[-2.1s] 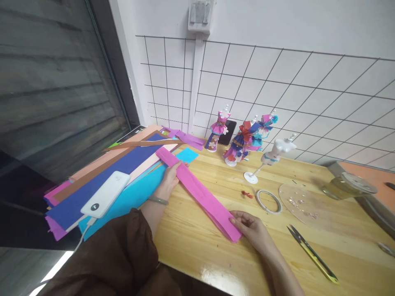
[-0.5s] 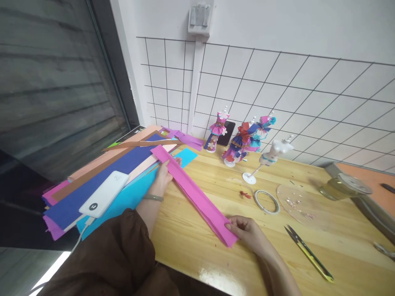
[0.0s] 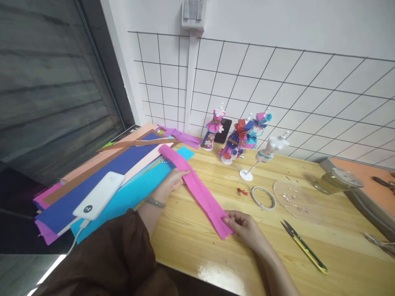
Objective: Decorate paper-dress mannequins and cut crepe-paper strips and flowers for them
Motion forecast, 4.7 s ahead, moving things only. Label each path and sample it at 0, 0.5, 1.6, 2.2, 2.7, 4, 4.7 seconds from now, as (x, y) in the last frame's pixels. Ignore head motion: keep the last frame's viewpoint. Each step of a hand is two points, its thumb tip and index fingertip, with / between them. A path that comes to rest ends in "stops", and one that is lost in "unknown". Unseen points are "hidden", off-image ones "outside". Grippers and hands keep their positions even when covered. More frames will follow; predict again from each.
pink crepe-paper strip: (197, 189) (196, 188) (196, 189) (197, 191) (197, 193) (212, 216) (206, 198)
left hand: (192, 172)/(193, 168) (190, 171)/(191, 167) (190, 170)/(191, 167) (185, 166)/(189, 166) (186, 167)/(191, 167) (183, 165)/(187, 164) (178, 162)/(182, 160)
right hand: (224, 219)/(220, 220) (224, 220)/(223, 226) (222, 222)/(218, 218) (223, 224)/(217, 218) (217, 209)/(216, 203) (227, 239)/(227, 243) (247, 236)/(253, 249)

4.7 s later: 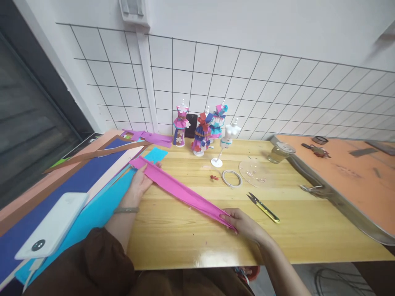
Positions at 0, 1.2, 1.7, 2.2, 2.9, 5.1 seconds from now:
pink crepe-paper strip: (182, 192) (171, 178) (171, 179) (170, 180) (168, 187) (194, 200)
turquoise crepe-paper sheet: (102, 206) (102, 206) (102, 206) (102, 206) (102, 206) (111, 197)
left hand: (150, 164)/(154, 162) (171, 178)/(172, 172) (176, 179)/(177, 177) (174, 177)/(175, 174) (164, 171)/(167, 170) (130, 194)/(135, 188)
right hand: (219, 215)/(226, 225) (195, 204)/(197, 207) (194, 207)/(196, 207) (195, 205)/(198, 210) (194, 212)/(197, 221) unknown

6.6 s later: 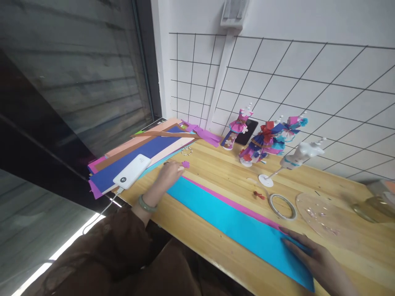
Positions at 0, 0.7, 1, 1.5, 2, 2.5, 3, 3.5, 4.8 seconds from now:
turquoise crepe-paper sheet: (231, 223) (227, 219) (226, 219) (226, 219) (226, 219) (222, 216) (231, 206) (225, 208) (230, 211)
small pale pink paper flower: (185, 165) (185, 165) (185, 165) (177, 159) stops
left hand: (186, 172)/(185, 169) (186, 164)/(185, 163) (187, 165)/(185, 161) (177, 159)/(177, 155) (181, 168)/(185, 163) (177, 178)/(179, 175) (175, 164)/(174, 164) (167, 182)/(175, 182) (193, 178)/(194, 178)
right hand: (286, 240)/(280, 231) (278, 240)/(272, 230) (278, 240)/(272, 230) (277, 239)/(271, 231) (281, 242)/(276, 235) (289, 243)/(282, 232) (309, 250)/(301, 244) (291, 263)/(283, 252) (279, 233)/(274, 226)

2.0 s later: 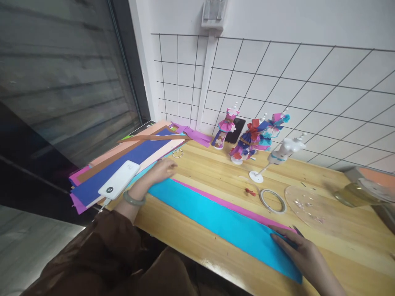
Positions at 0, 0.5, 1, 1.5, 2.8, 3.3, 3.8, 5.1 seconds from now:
turquoise crepe-paper sheet: (218, 220) (216, 218) (223, 207) (218, 209) (223, 212) (212, 227) (206, 224) (213, 220)
left hand: (172, 172)/(176, 167) (169, 183)/(170, 179) (164, 169)/(164, 169) (157, 188)/(167, 187) (184, 182)/(185, 182) (169, 214)/(172, 205) (179, 207)/(181, 197) (174, 196)/(177, 196)
right hand: (273, 237)/(268, 230) (280, 238)/(274, 227) (299, 243)/(291, 237) (283, 257)/(276, 246) (271, 228)/(266, 221) (262, 270)/(256, 263) (256, 244)/(252, 232) (274, 237)/(266, 228)

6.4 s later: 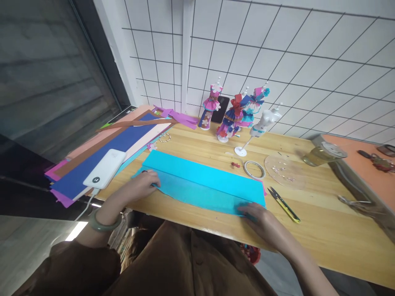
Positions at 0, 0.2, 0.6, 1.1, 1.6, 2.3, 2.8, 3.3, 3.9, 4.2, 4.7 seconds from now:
left hand: (155, 186)/(159, 189) (153, 186)/(156, 190) (147, 182)/(149, 183) (153, 164)/(152, 164) (154, 162)/(152, 160) (154, 162)/(152, 163) (153, 163)/(150, 155) (152, 163)/(146, 153) (151, 163)/(146, 156) (151, 164)/(147, 160) (177, 173)/(175, 161)
right hand: (244, 216)/(237, 212) (253, 218)/(248, 218) (267, 219)/(262, 214) (269, 204)/(264, 203) (264, 201)/(261, 197) (265, 199)/(268, 191) (263, 199)/(268, 191) (262, 200)/(267, 192) (263, 201)/(267, 193) (265, 201)/(267, 192) (267, 203)/(267, 192)

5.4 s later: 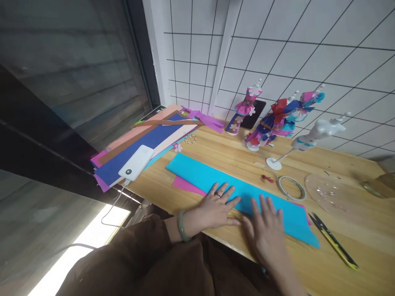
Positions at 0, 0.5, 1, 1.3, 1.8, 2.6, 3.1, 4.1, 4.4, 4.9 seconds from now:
turquoise crepe-paper sheet: (235, 193) (234, 193) (234, 193) (230, 189) (228, 188) (229, 188) (230, 190) (226, 188) stops
left hand: (240, 224)/(241, 198) (225, 214)/(224, 187) (193, 188)/(190, 168) (212, 189)/(206, 170) (219, 195)/(219, 177) (220, 197)/(220, 179) (195, 181)/(193, 164) (193, 179)/(191, 163) unknown
right hand: (247, 218)/(254, 200) (232, 222)/(241, 200) (231, 222)/(241, 200) (226, 213)/(234, 195) (237, 220)/(253, 203) (219, 207)/(231, 188) (219, 208)/(230, 189) (270, 233)/(286, 217) stops

